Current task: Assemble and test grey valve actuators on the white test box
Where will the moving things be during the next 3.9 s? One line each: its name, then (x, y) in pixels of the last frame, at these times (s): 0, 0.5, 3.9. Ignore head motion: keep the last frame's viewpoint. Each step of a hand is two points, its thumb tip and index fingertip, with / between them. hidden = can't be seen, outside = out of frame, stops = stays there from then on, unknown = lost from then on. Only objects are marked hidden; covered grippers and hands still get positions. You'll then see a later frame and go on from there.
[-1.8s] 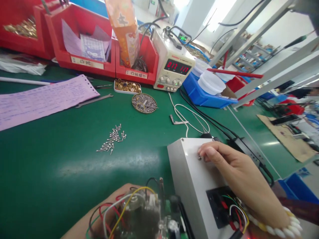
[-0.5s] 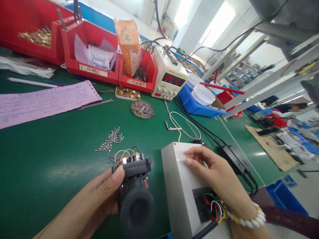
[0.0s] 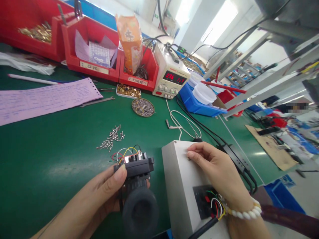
grey valve actuator with coloured wires: (138, 189) (138, 194) outside
right hand: (187, 151)/(186, 152) (187, 150)/(187, 153) outside

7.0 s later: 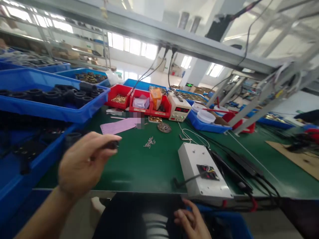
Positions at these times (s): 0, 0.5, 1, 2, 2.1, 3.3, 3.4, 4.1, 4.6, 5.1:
grey valve actuator with coloured wires: (77, 169) (157, 173) (158, 175) (157, 175) (157, 175) (163, 177) (163, 177) (160, 176) (159, 175) (157, 174)
black test box cable with connector: (188, 181) (190, 181) (201, 190) (199, 188) (199, 188) (201, 189) (201, 190) (201, 191) (198, 190) (196, 189)

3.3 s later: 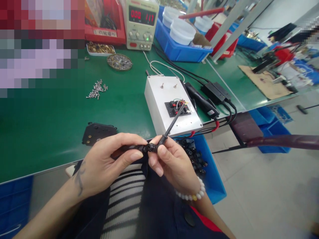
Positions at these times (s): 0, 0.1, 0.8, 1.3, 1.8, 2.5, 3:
grey valve actuator with coloured wires: (99, 133) (100, 133) (100, 132) (99, 131) (97, 130) (108, 134) (98, 135)
left hand: (142, 150)/(144, 144) (140, 148)/(142, 145) (139, 144)/(142, 150) (141, 143)/(140, 150) (143, 141)/(131, 155) (124, 130)/(119, 124) (101, 127)/(93, 128)
right hand: (157, 145)/(151, 147) (158, 145)/(151, 147) (159, 147)/(154, 149) (154, 148)/(152, 148) (152, 147)/(151, 148) (153, 151)/(154, 153) (166, 70)/(163, 81)

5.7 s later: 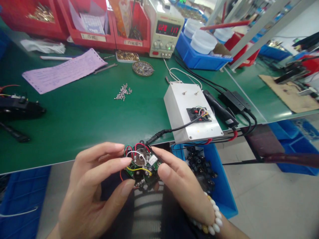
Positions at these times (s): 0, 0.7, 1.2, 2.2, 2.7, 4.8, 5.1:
grey valve actuator with coloured wires: (142, 167) (144, 167) (144, 167) (142, 173) (150, 170) (142, 165) (145, 168)
left hand: (125, 173)/(129, 159) (130, 168)/(134, 171) unknown
right hand: (152, 164)/(138, 150) (156, 154)/(139, 153) (157, 152)/(139, 146) (157, 159)/(138, 151) (180, 92)/(180, 87) (147, 205)/(148, 143) (141, 218)/(145, 146)

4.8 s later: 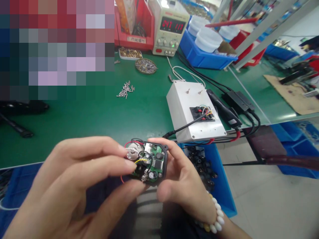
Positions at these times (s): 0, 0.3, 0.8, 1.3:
left hand: (131, 178)/(126, 161) (131, 164)/(139, 166) (129, 162)/(148, 154) unknown
right hand: (152, 202)/(152, 141) (145, 215)/(149, 143) (144, 202)/(145, 146) (151, 169)/(146, 143)

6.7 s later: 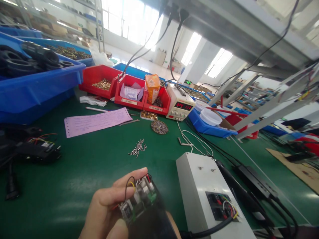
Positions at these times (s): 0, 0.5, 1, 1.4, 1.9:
grey valve actuator with coloured wires: (145, 212) (142, 213) (141, 214) (140, 195) (140, 195)

